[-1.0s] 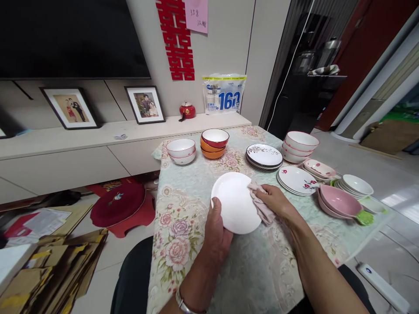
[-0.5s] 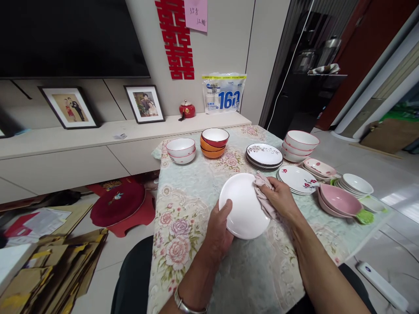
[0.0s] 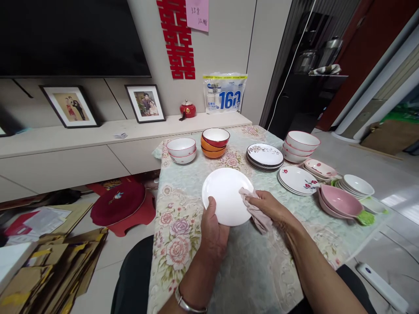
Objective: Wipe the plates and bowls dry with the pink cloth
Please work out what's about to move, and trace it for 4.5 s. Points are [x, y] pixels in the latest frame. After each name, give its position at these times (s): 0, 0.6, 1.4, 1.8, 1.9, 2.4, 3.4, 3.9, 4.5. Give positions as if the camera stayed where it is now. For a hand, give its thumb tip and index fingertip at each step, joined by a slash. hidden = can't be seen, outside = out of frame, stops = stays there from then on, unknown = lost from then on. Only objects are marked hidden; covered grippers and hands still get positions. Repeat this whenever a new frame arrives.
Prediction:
plain white plate: [228, 197] [245, 210] [243, 209] [232, 202] [234, 204] [238, 205] [248, 212] [231, 200] [244, 185]
pink cloth: [257, 212] [262, 199] [263, 200] [249, 193] [248, 192] [232, 215] [231, 203] [223, 218] [270, 189]
left hand: [216, 195]/[220, 188] [226, 196]/[237, 193] [228, 197]/[233, 193] [215, 195]/[221, 190] [219, 195]/[224, 191] [217, 194]/[232, 191] [222, 196]/[237, 192] [207, 191]/[227, 188] [217, 191]/[223, 186]
right hand: [245, 198]/[247, 202] [256, 190]/[256, 190] [257, 191]/[256, 191] [250, 192]/[249, 189] [251, 193]/[248, 189] [233, 210]/[224, 204] [236, 202]/[229, 194] [230, 227]/[217, 206] [256, 192]/[258, 189]

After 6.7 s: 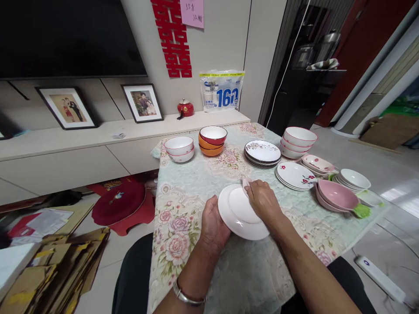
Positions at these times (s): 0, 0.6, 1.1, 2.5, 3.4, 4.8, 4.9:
pink cloth: [246, 185] [220, 197] [244, 184] [239, 188] [222, 192] [223, 201] [228, 195]
right hand: [248, 187]/[249, 188] [225, 204]/[220, 199] [245, 188]/[243, 185] [241, 189]/[238, 186] [225, 207]/[218, 197] [226, 203]/[221, 204] [231, 197]/[227, 196]

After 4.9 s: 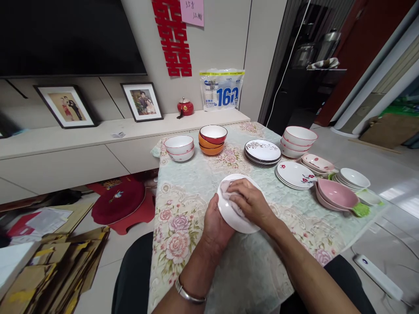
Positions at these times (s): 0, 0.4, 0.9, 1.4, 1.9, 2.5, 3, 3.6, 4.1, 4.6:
plain white plate: [241, 203] [243, 203] [248, 209] [250, 215] [252, 222] [253, 222] [250, 213] [246, 211] [248, 215] [248, 218]
pink cloth: [228, 194] [225, 203] [239, 187] [231, 190] [226, 199] [237, 190] [252, 186] [251, 185] [230, 192] [232, 191]
left hand: [220, 192]/[233, 186] [221, 194]/[231, 190] [228, 195]/[238, 189] [228, 194]/[240, 189] [228, 194]/[238, 194] [235, 199]/[239, 194] [236, 200]/[235, 189] [240, 203]/[237, 189] [237, 203]/[233, 187] [239, 203]/[238, 193]
right hand: [231, 195]/[227, 194] [228, 204]/[227, 206] [241, 186]/[238, 187] [239, 186]/[237, 187] [234, 193]/[231, 195] [245, 187]/[243, 190] [255, 182]/[253, 185] [254, 181]/[252, 182] [238, 190]/[234, 188] [240, 190]/[235, 189]

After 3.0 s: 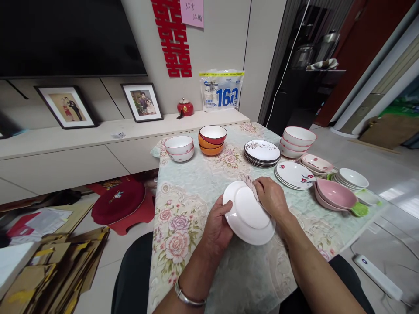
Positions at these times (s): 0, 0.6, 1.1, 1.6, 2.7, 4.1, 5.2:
plain white plate: [249, 213] [245, 211] [247, 215] [247, 218] [246, 212] [246, 216] [240, 207]
pink cloth: [251, 187] [250, 185] [229, 192] [232, 191] [247, 185] [242, 186] [233, 190]
left hand: [235, 200]/[234, 189] [239, 203]/[236, 189] [236, 203]/[232, 187] [238, 203]/[238, 193] [238, 207]/[233, 189] [235, 201]/[239, 193] [226, 195]/[231, 187]
right hand: [254, 182]/[252, 185] [253, 181]/[252, 182] [237, 190]/[233, 188] [239, 190]/[235, 189] [250, 184]/[248, 186] [247, 187]/[245, 186] [236, 194]/[236, 179]

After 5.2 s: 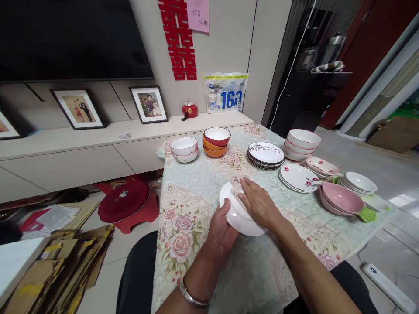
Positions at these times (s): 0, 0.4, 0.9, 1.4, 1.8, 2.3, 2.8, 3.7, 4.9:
plain white plate: [244, 208] [243, 208] [242, 207] [247, 210] [249, 215] [248, 211] [247, 214] [243, 207] [241, 199]
pink cloth: [237, 192] [233, 195] [245, 190] [244, 188] [232, 198] [247, 187] [237, 192] [249, 186] [268, 200]
right hand: [240, 195]/[239, 181] [237, 202]/[237, 187] [242, 199]/[245, 186] [245, 190]/[245, 182] [238, 198]/[235, 186] [247, 191]/[249, 183] [239, 195]/[237, 183] [249, 190]/[250, 184] [259, 177]/[256, 181]

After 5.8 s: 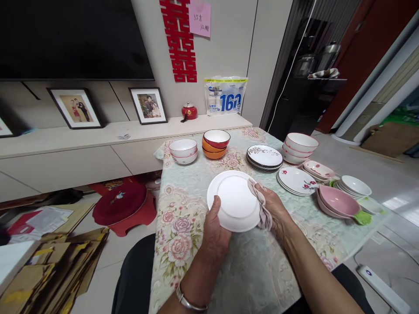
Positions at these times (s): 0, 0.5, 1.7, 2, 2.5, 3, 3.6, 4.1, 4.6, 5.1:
plain white plate: [235, 201] [249, 214] [214, 191] [229, 190] [240, 197] [262, 172] [272, 164] [269, 157] [267, 156] [265, 155]
pink cloth: [262, 207] [275, 203] [251, 204] [257, 207] stops
left hand: [220, 194]/[224, 188] [239, 204]/[239, 194] [208, 189]/[204, 181] [232, 203]/[230, 189] [246, 214]/[257, 204] [232, 212]/[234, 187] [235, 217]/[239, 195] stops
right hand: [252, 184]/[249, 187] [261, 184]/[261, 188] [253, 195]/[251, 181] [258, 186]/[250, 187] [258, 193]/[256, 197] [276, 181]/[277, 181] [282, 172]/[285, 173] [278, 162]/[281, 165] unknown

